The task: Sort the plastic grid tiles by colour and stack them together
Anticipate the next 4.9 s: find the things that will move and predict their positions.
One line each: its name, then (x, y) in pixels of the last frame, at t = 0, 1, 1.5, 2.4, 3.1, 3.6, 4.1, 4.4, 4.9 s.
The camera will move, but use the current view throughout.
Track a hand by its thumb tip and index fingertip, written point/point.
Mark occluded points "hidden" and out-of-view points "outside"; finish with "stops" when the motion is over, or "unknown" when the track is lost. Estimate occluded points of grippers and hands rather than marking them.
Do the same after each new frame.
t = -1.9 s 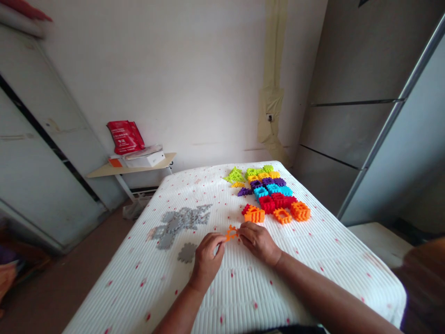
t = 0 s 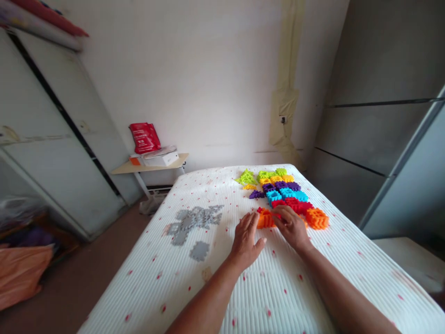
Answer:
solid grey square tile: hidden (179, 225) (196, 211) (228, 196) stops
solid grey square tile: (200, 250) (200, 250) (200, 250) (200, 250) (200, 250) (199, 253) (218, 218) (230, 214) (232, 215)
left hand: (262, 240)/(258, 214) (189, 225)/(185, 220) (197, 215)/(197, 202) (225, 202)/(227, 190) (213, 209)/(218, 202) (194, 265)/(205, 245) (219, 226)/(220, 211) (234, 220)/(232, 206) (230, 223)/(234, 214)
right hand: (276, 216)/(272, 213) (232, 255)/(237, 261) stops

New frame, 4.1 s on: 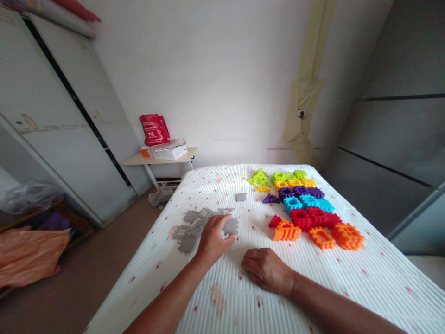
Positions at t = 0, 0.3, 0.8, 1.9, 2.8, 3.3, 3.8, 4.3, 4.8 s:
solid grey square tile: (229, 225) (243, 221) (244, 222) (240, 195) stops
solid grey square tile: (191, 216) (191, 216) (191, 216) (191, 216) (192, 213) (184, 210) (213, 216) (220, 224) (220, 220)
left hand: (230, 234)/(232, 216) (246, 228)/(244, 211) (242, 230)/(246, 220) (237, 201)/(240, 192) (196, 216)/(200, 209) (189, 209)/(190, 210) (214, 219)/(212, 218) (215, 224)/(213, 224) (213, 221)/(211, 223)
right hand: (246, 269)/(250, 275) (248, 269)/(248, 273) (247, 271)/(249, 276) (247, 273)/(251, 277) (246, 271)/(250, 279) (246, 270)/(251, 278) (234, 234)/(231, 226) (229, 233)/(222, 221) (226, 226)/(223, 214)

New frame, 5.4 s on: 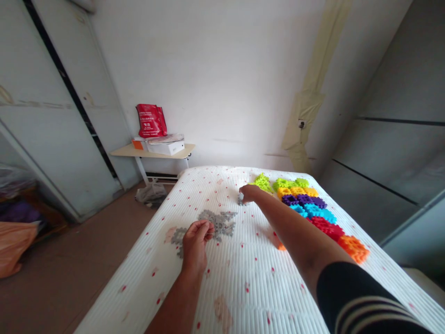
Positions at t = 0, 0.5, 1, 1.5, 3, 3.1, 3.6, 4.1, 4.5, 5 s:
solid grey square tile: (186, 250) (186, 250) (186, 250) (186, 250) (220, 259) (221, 258) (233, 203) (243, 196) stops
left hand: (210, 222)/(207, 224) (210, 223)/(207, 224) (198, 220)/(196, 220) (173, 218)/(170, 218) (168, 222)/(165, 221) stops
right hand: (245, 205)/(239, 195) (246, 207)/(239, 197) (246, 209)/(240, 197) (228, 207)/(219, 197) (226, 254)/(220, 245) (226, 266)/(218, 252) (236, 213)/(228, 201) (247, 201)/(240, 193) (246, 203)/(239, 194) (245, 208)/(237, 193)

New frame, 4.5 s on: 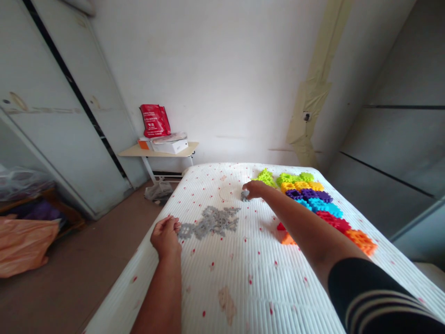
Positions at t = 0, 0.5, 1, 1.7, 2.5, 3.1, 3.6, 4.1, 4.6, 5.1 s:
grey open frame tile: hidden hidden hidden hidden hidden (187, 231) (214, 224) (248, 222) (250, 223) (252, 219)
left hand: (174, 217)/(171, 217) (175, 217)/(171, 216) (174, 217)/(171, 217) (174, 217)/(171, 216) (174, 218)/(172, 217) (160, 221)/(155, 220) (171, 217)/(169, 214) (215, 228)/(221, 223) (225, 230)/(231, 226) (248, 226)/(251, 224)
right hand: (249, 198)/(243, 190) (249, 203)/(240, 189) (246, 204)/(241, 192) (239, 203)/(241, 194) (236, 201)/(235, 189) (184, 243)/(188, 231) (211, 236)/(212, 231) (250, 231)/(251, 229) (259, 269)/(257, 268) (266, 275)/(261, 275)

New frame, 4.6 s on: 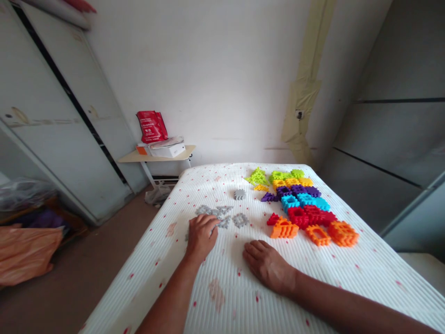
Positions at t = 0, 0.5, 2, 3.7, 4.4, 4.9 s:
grey open frame tile: (240, 220) (243, 216) (241, 208) hidden hidden hidden
grey window grid tile: (204, 211) (204, 211) (206, 207) (241, 207) stops
grey window grid tile: hidden (194, 230) (194, 230) (194, 230) (183, 233) (175, 234)
left hand: (216, 227)/(222, 223) (239, 223)/(243, 221) (209, 210)/(206, 202) (232, 211)/(232, 206) (206, 223)/(214, 213) (177, 237)/(183, 227)

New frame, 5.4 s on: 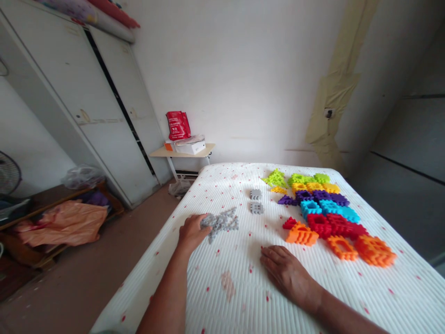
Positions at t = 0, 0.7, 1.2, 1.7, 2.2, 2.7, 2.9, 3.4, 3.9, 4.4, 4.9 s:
grey window grid tile: (205, 223) (210, 222) (210, 214) (231, 218) (247, 233) (246, 234) (248, 219) (256, 206) stops
left hand: (207, 228)/(207, 217) (210, 228)/(210, 218) (211, 220)/(208, 205) (234, 223)/(229, 210) (245, 238)/(245, 226) (240, 240)/(249, 226) (242, 226)/(250, 211) (250, 211)/(258, 198) stops
right hand: (267, 265)/(262, 267) (267, 265)/(263, 268) (267, 265)/(264, 269) (268, 265)/(265, 269) (271, 266)/(271, 274) stops

